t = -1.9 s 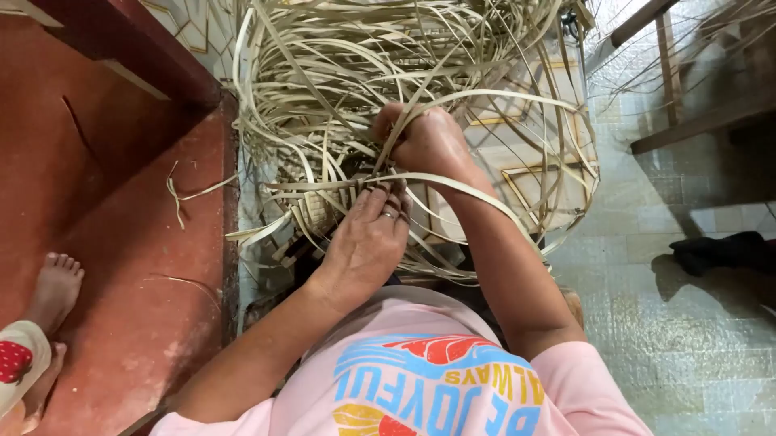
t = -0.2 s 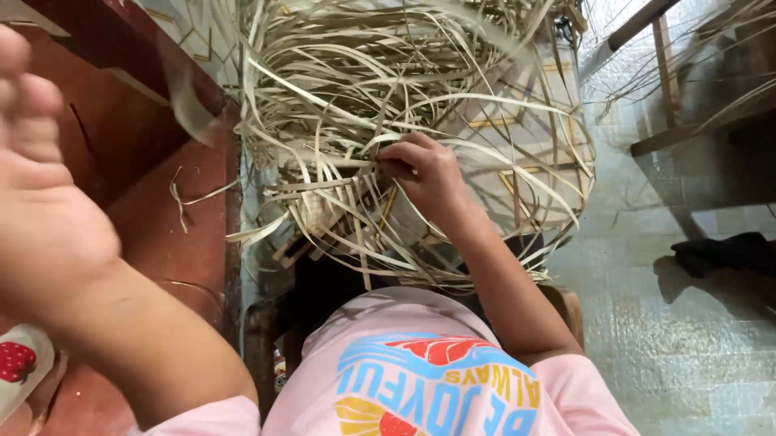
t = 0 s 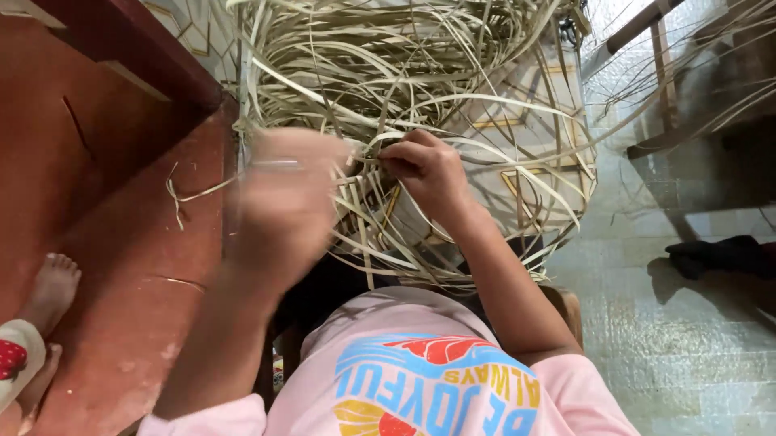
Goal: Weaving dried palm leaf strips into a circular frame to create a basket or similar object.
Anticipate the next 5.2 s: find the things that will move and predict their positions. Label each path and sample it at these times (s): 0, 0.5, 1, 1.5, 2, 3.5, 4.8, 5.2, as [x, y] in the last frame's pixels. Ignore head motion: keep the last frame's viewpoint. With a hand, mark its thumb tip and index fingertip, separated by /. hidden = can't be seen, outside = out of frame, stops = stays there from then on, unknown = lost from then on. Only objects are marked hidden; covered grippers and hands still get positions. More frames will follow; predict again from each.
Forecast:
partly woven bunch of dried palm leaf strips: [358, 103] [358, 96] [363, 99] [374, 101] [367, 107] [371, 109] [378, 105] [382, 100]
left hand: [310, 168]/[341, 159] [363, 169]/[365, 182] [358, 173]/[354, 168] [363, 169]/[362, 184] [363, 165]/[366, 187] [358, 171]/[366, 186] [371, 167]/[369, 177] [375, 177]/[374, 170]
right hand: [383, 163]/[381, 155] [373, 156]/[375, 112] outside [400, 163]/[387, 141] [444, 154]/[430, 143] [391, 165]/[399, 162] [390, 196]/[393, 193] [464, 156]/[479, 149]

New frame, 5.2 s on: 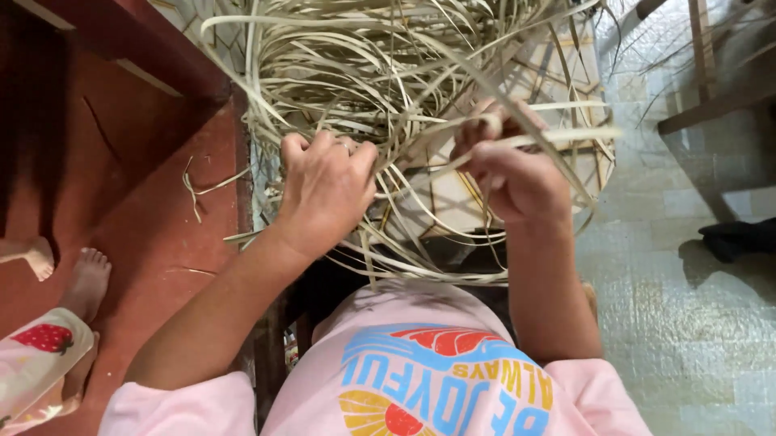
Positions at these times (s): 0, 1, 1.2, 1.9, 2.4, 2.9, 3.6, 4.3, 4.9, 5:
partly woven bunch of dried palm leaf strips: [364, 97] [371, 101] [374, 102] [378, 93] [381, 97] [390, 83] stops
left hand: [364, 176]/[363, 169] [378, 175]/[376, 177] [376, 167]/[367, 174] [379, 171]/[372, 177] [390, 173]/[383, 178] [380, 180]/[388, 178] [396, 166]/[387, 171] [398, 168]/[394, 165] [399, 165]/[412, 156] [393, 163]/[402, 149]
right hand: [451, 153]/[467, 144] [406, 171]/[419, 173] [381, 202]/[383, 195] [404, 156]/[402, 150] [455, 157]/[460, 157] [426, 141]/[431, 148] [434, 188]/[435, 188] [424, 168]/[422, 168] [417, 181]/[410, 166] [428, 144]/[414, 153]

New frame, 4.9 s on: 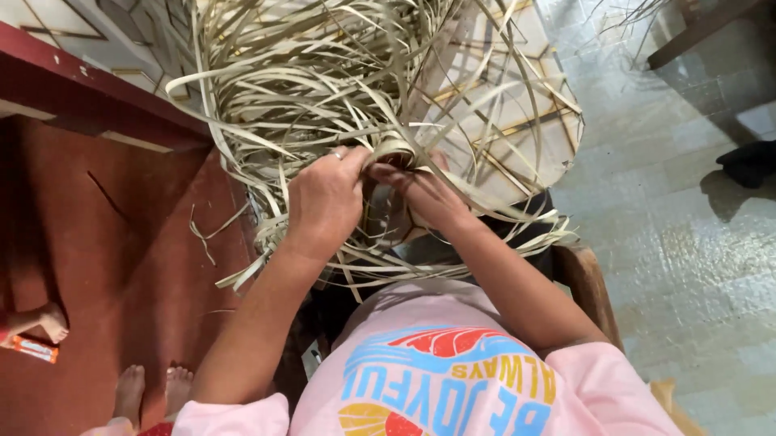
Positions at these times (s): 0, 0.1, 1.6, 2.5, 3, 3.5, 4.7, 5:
partly woven bunch of dried palm leaf strips: [325, 107] [327, 103] [323, 112] [378, 105] [349, 107] [324, 110] [287, 131] [291, 127]
left hand: [357, 178]/[367, 166] [351, 178]/[357, 161] [357, 170]/[352, 184] [367, 83]/[368, 90] unknown
right hand: [377, 190]/[370, 175] [376, 153]/[370, 162] [735, 45]/[670, 113] outside [504, 169]/[503, 152] [392, 177]/[386, 167] [355, 191]/[352, 168] [352, 191]/[342, 156]

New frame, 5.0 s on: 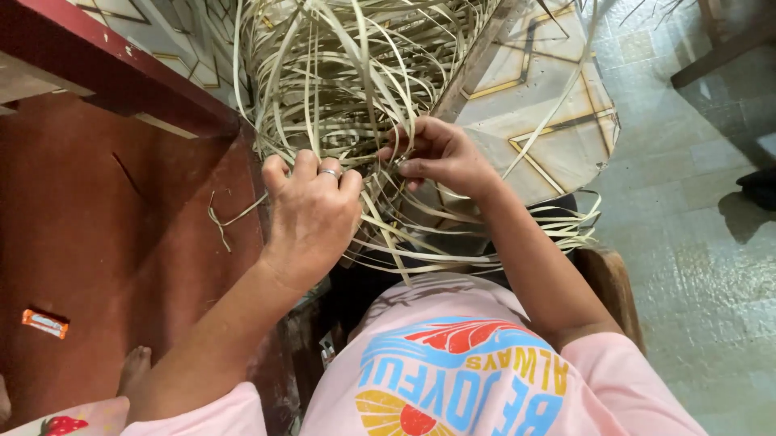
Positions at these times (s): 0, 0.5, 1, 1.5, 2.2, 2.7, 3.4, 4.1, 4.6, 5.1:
partly woven bunch of dried palm leaf strips: [349, 103] [348, 104] [353, 106] [355, 96] [353, 90] [354, 89] [351, 98] [356, 88] [352, 93] [348, 87]
left hand: [346, 193]/[344, 195] [348, 192]/[345, 197] [293, 187]/[317, 183] [346, 156]/[356, 162] [384, 189]/[401, 187] [424, 192]/[428, 180] [394, 210]/[389, 210] [417, 226]/[442, 221] [433, 268]/[437, 277] [202, 141]/[152, 137]
right hand: [399, 170]/[392, 136] [391, 172]/[385, 141] [393, 146]/[390, 138] [405, 156]/[397, 149] [390, 151]/[399, 147] [545, 156]/[549, 147] [397, 161]/[399, 152] [440, 98]/[435, 81] outside [414, 146]/[406, 143]

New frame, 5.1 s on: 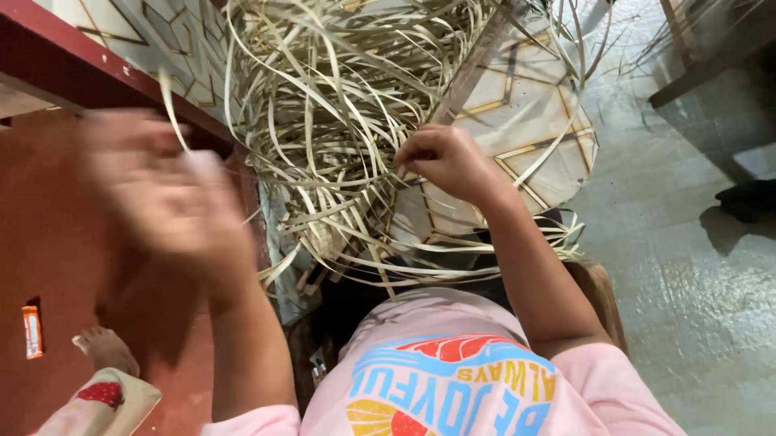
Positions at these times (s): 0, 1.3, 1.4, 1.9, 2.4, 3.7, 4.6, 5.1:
partly woven bunch of dried palm leaf strips: [339, 111] [350, 115] [350, 118] [348, 113] [344, 119] [339, 134] [340, 153] [332, 143]
left hand: [198, 162]/[150, 157] [358, 191]/[349, 182] [353, 188]/[344, 175] [358, 196]/[360, 198] [343, 200]/[340, 204] [332, 198]/[350, 207] [362, 207]/[349, 216] [355, 205]/[351, 210]
right hand: [403, 166]/[395, 163] [392, 152]/[396, 149] [404, 145]/[410, 141] [372, 189]/[367, 177] [371, 195]/[353, 139] [375, 191]/[381, 179] [382, 215]/[388, 211] [402, 171]/[399, 171]

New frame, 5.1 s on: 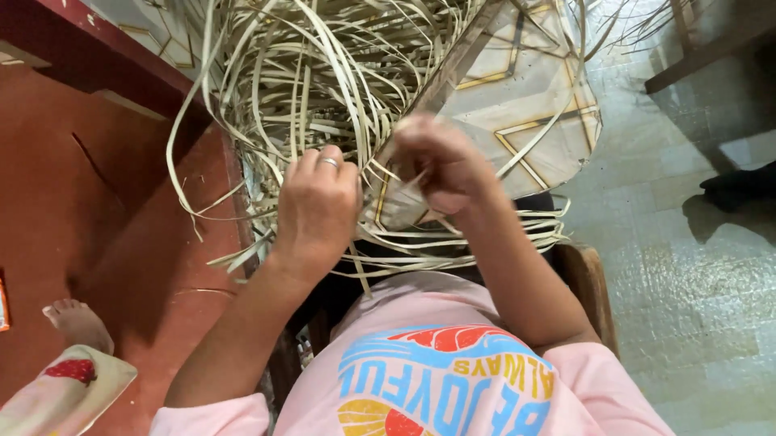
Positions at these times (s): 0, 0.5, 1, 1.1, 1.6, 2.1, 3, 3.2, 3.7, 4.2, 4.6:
partly woven bunch of dried palm leaf strips: [325, 103] [325, 99] [326, 99] [324, 96] [335, 93] [347, 88] [346, 90] [349, 82] stops
left hand: [349, 174]/[345, 179] [348, 166]/[348, 164] [353, 164]/[348, 166] [354, 162]/[351, 167] [361, 160]/[358, 159] [362, 161]/[365, 158] [361, 158]/[367, 159] [366, 161]/[370, 160] [372, 158]/[373, 157] [375, 149]/[372, 150] [374, 145]/[374, 145]
right hand: [402, 136]/[398, 136] [370, 143]/[378, 137] [377, 166]/[378, 163] [366, 180]/[367, 183] [443, 130]/[449, 115] [413, 166]/[419, 153] [398, 160]/[400, 158] [436, 114]/[447, 113] [414, 127]/[416, 107] [425, 144]/[436, 134] [394, 156]/[402, 161]

